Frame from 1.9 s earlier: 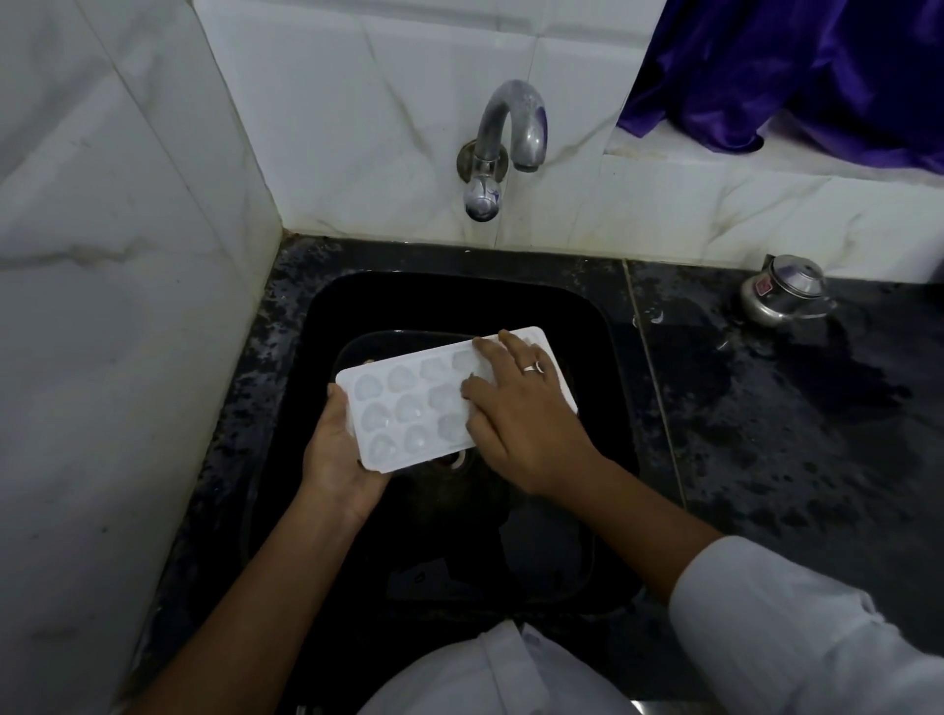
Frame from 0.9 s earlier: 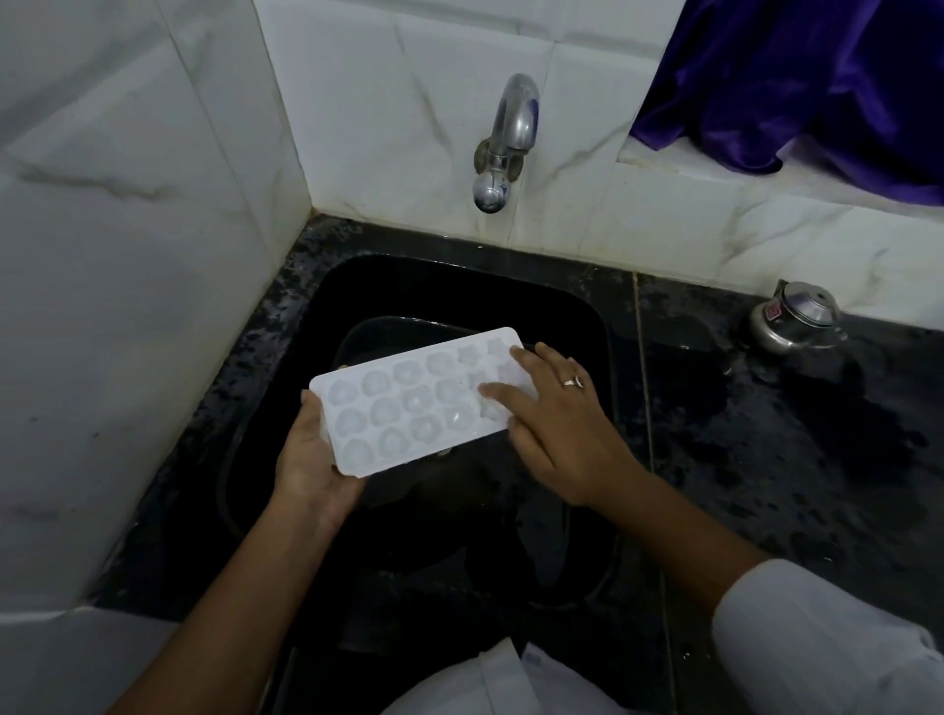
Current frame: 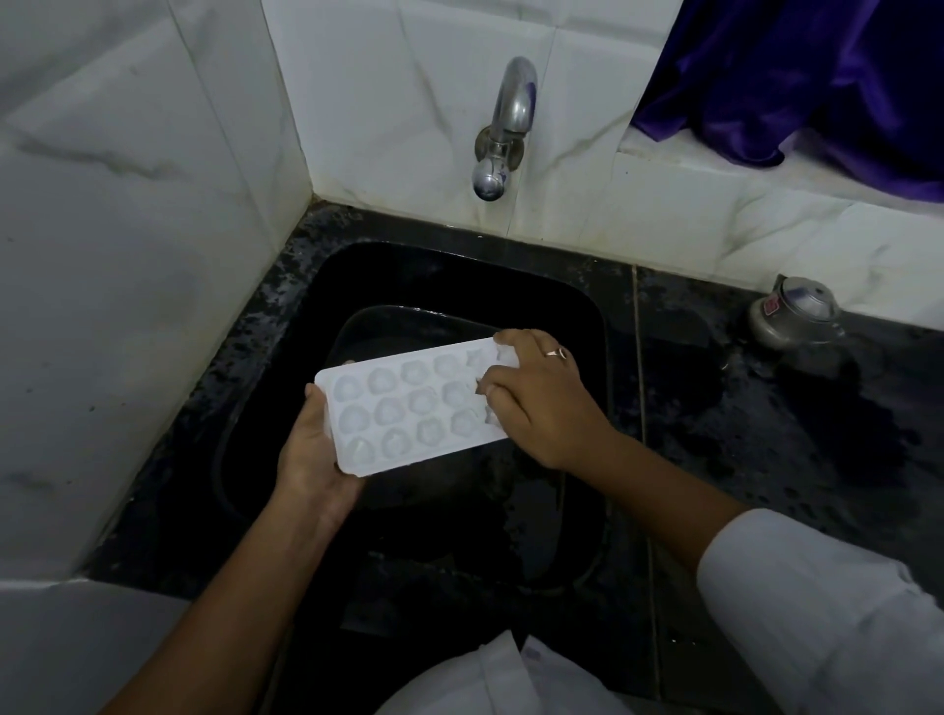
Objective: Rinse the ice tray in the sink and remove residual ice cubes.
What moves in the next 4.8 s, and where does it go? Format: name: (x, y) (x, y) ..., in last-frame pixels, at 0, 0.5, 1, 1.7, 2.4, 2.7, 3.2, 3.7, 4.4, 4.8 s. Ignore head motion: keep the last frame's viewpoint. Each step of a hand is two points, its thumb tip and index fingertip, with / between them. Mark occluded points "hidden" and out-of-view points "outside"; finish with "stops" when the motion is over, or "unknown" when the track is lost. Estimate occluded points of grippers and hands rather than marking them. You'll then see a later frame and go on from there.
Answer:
white plastic ice tray: (434, 404) (441, 403) (454, 391) (449, 386) (454, 393) (451, 389) (437, 394) (443, 389) (424, 394) (430, 394)
left hand: (313, 382)/(369, 370) (324, 387)/(379, 376) (336, 376)/(388, 363) (330, 371)/(384, 360) (333, 374)/(390, 365) (331, 372)/(387, 361) (318, 374)/(371, 364) (324, 372)/(377, 362) (304, 379)/(359, 363) (312, 377)/(366, 367)
right hand: (498, 382)/(491, 407) (508, 387)/(492, 393) (505, 386)/(516, 391) (503, 384)/(497, 385) (509, 385)/(501, 386) (506, 381)/(499, 382) (500, 399)/(487, 383) (497, 379)/(491, 382) (522, 391)/(504, 377) (523, 389)/(511, 376)

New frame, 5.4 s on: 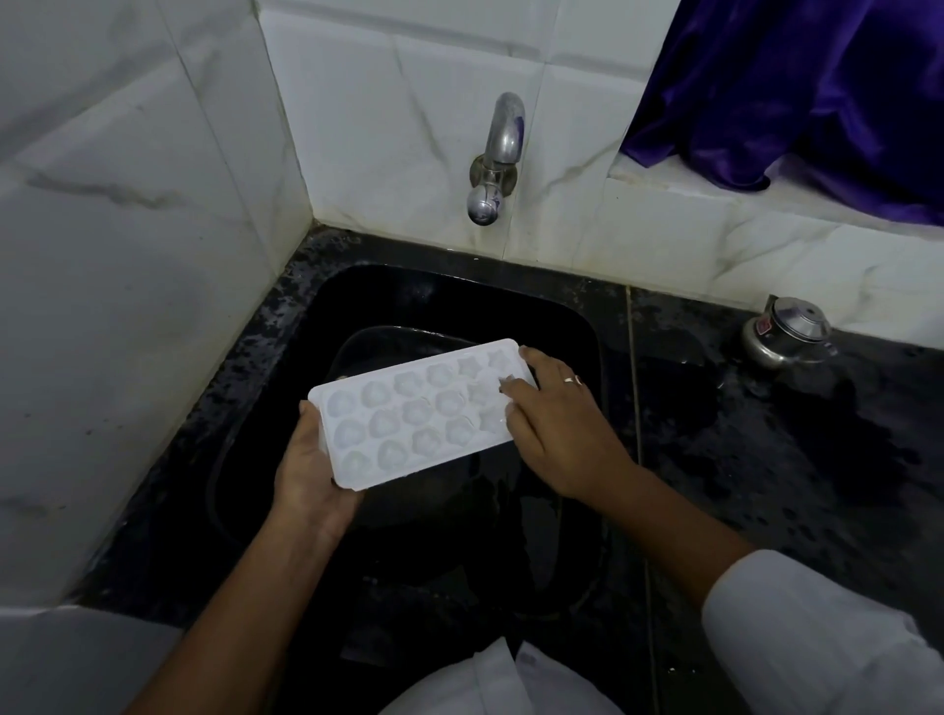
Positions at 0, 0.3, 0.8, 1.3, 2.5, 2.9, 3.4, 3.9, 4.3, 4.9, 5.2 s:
white plastic ice tray: (426, 413) (428, 412) (430, 407) (407, 390) (400, 368) (384, 358) (396, 366) (406, 368) stops
left hand: (309, 400)/(369, 388) (310, 398)/(364, 386) (315, 391)/(369, 381) (296, 362)/(357, 357) (305, 331)/(353, 326) (286, 326)/(336, 328) (300, 331)/(350, 327) (308, 330)/(357, 331) stops
right hand: (514, 404)/(507, 395) (513, 405)/(506, 396) (519, 387)/(511, 390) (504, 388)/(493, 376) (469, 359)/(477, 370) (469, 393)/(470, 370) (471, 384)/(481, 390) (477, 384)/(486, 387) (482, 389)/(488, 384) (485, 390)/(492, 388) (491, 390)/(479, 397)

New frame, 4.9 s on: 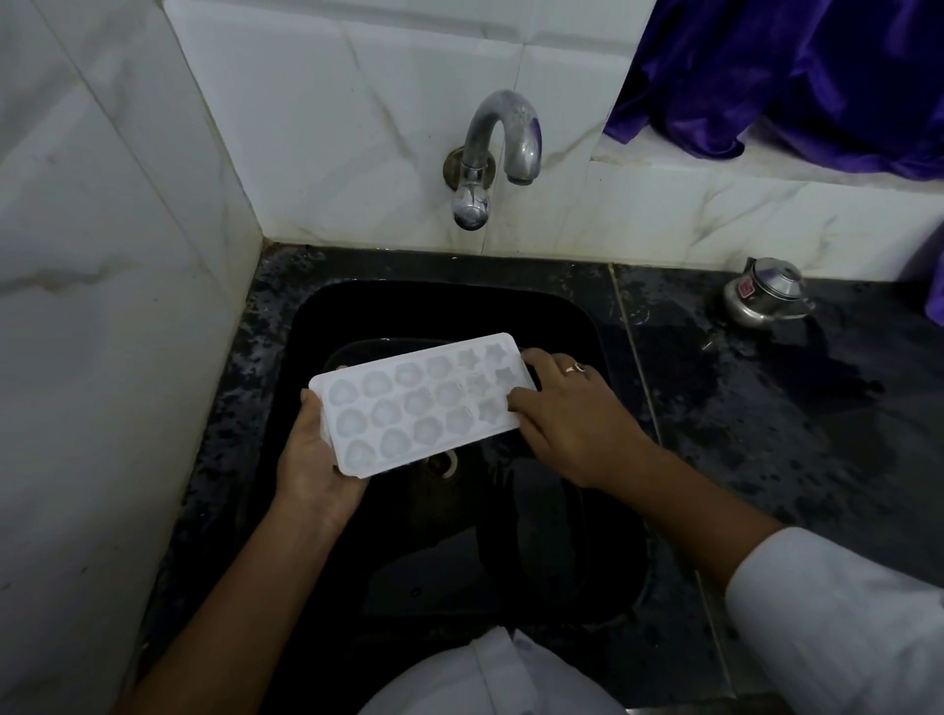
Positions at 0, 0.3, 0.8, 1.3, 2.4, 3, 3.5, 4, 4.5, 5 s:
white plastic ice tray: (426, 404) (423, 404) (419, 394) (425, 389) (428, 388) (432, 388) (436, 388) (442, 390) (438, 387) (452, 389)
left hand: (314, 386)/(364, 372) (308, 384)/(363, 373) (300, 380)/(357, 360) (308, 373)/(369, 357) (312, 375)/(365, 358) (314, 376)/(368, 361) (317, 375)/(371, 361) (322, 378)/(379, 365) (318, 374)/(373, 358) (330, 376)/(391, 359)
right hand: (519, 415)/(518, 406) (522, 412)/(507, 419) (511, 424)/(499, 402) (480, 417)/(484, 407) (495, 414)/(491, 402) (501, 413)/(497, 402) (481, 434)/(471, 412) (468, 425)/(471, 420) (489, 425)/(477, 405) (482, 436)/(481, 417)

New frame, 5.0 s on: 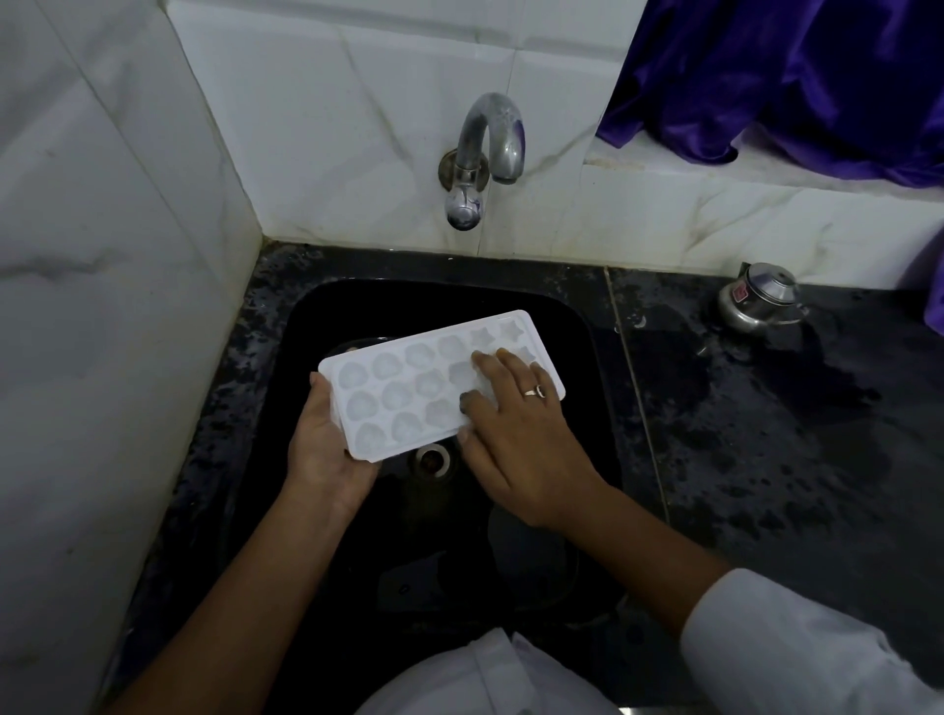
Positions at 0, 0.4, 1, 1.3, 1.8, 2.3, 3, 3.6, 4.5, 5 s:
white plastic ice tray: (440, 385) (451, 389) (465, 412) (465, 417) (462, 415) (468, 410) (471, 409) (470, 413) (484, 413) (480, 410)
left hand: (319, 370)/(380, 355) (329, 376)/(395, 356) (345, 420)/(394, 394) (345, 428)/(400, 403) (340, 429)/(396, 402) (345, 425)/(401, 402) (348, 424)/(404, 400) (348, 427)/(400, 402) (356, 429)/(412, 405) (354, 431)/(408, 403)
right hand: (466, 431)/(468, 413) (494, 439)/(486, 412) (511, 458)/(500, 439) (512, 459)/(498, 440) (528, 442)/(505, 429) (504, 471)/(485, 450) (507, 462)/(486, 446) (507, 477)/(485, 450) (506, 479)/(491, 459) (518, 462)/(495, 453)

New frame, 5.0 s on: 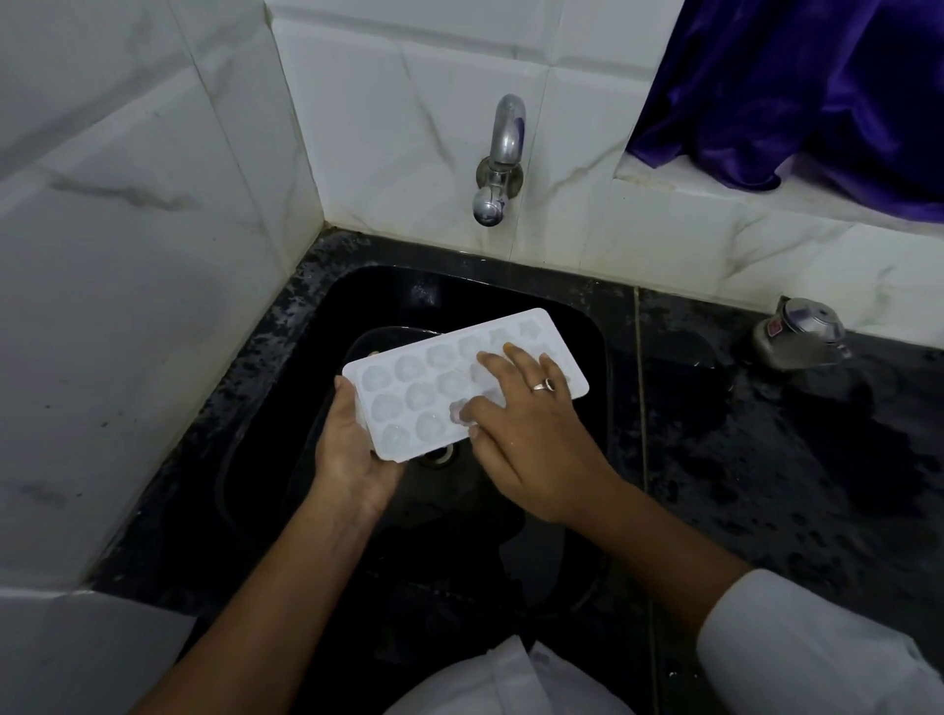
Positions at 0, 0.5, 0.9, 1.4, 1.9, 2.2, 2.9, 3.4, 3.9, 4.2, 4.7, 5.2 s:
white plastic ice tray: (465, 383) (466, 380) (474, 380) (470, 384) (471, 388) (471, 387) (466, 382) (478, 395) (475, 389) (468, 384) (478, 387) (488, 387)
left hand: (344, 375)/(401, 365) (345, 368)/(403, 361) (355, 367)/(412, 365) (351, 372)/(407, 373) (351, 376)/(408, 377) (354, 375)/(409, 375) (350, 373)/(406, 371) (361, 379)/(417, 383) (360, 375)/(415, 376) (354, 373)/(412, 371) (360, 374)/(417, 382) (368, 372)/(428, 384)
right hand: (480, 427)/(466, 420) (469, 436)/(462, 418) (449, 434)/(440, 429) (438, 451)/(438, 439) (442, 440)/(436, 437) (442, 437)/(438, 437) (454, 450)/(438, 430) (448, 442)/(445, 442) (445, 455)/(446, 441) (455, 450)/(440, 432) (430, 459)/(422, 441) (423, 454)/(421, 447)

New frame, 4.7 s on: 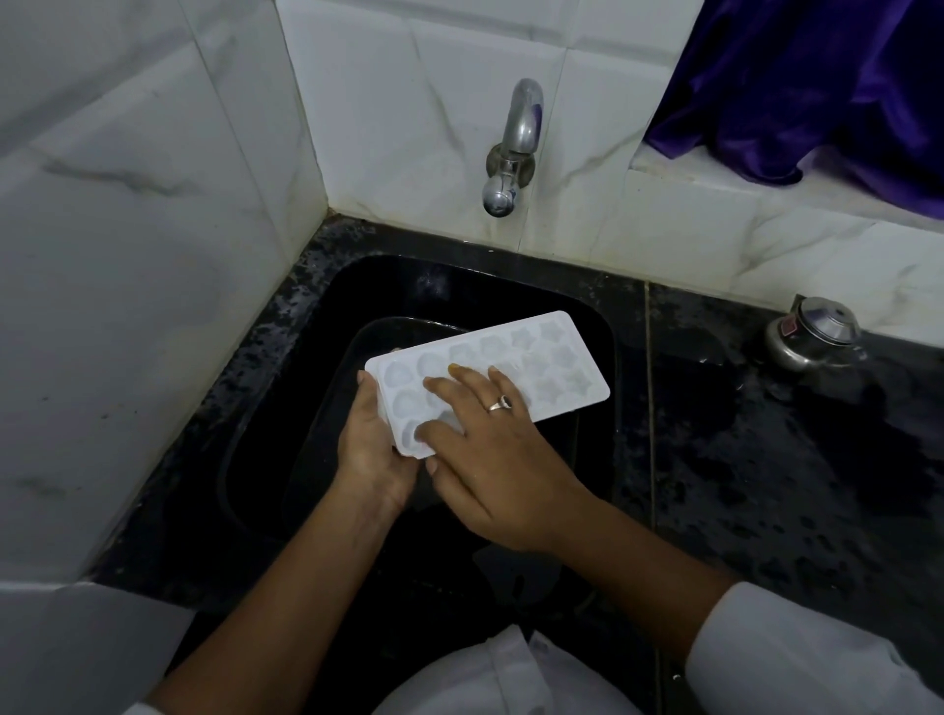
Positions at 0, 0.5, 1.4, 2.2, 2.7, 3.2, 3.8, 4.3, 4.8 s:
white plastic ice tray: (485, 383) (495, 383) (490, 392) (473, 386) (402, 384) (413, 365) (443, 315) (410, 311) (410, 306)
left hand: (365, 369)/(423, 377) (374, 366)/(435, 379) (370, 373)/(427, 383) (354, 371)/(417, 377) (283, 359)/(346, 351) (320, 315)/(352, 326) (343, 246)/(391, 275) (332, 280)/(371, 287) (332, 264)/(374, 274)
right hand: (437, 458)/(428, 440) (430, 453)/(427, 445) (431, 455)/(419, 446) (427, 466)/(409, 439) (503, 420)/(487, 368) (496, 371)/(496, 358) (531, 295)/(529, 317) (476, 319)/(492, 297) (503, 178)/(499, 197)

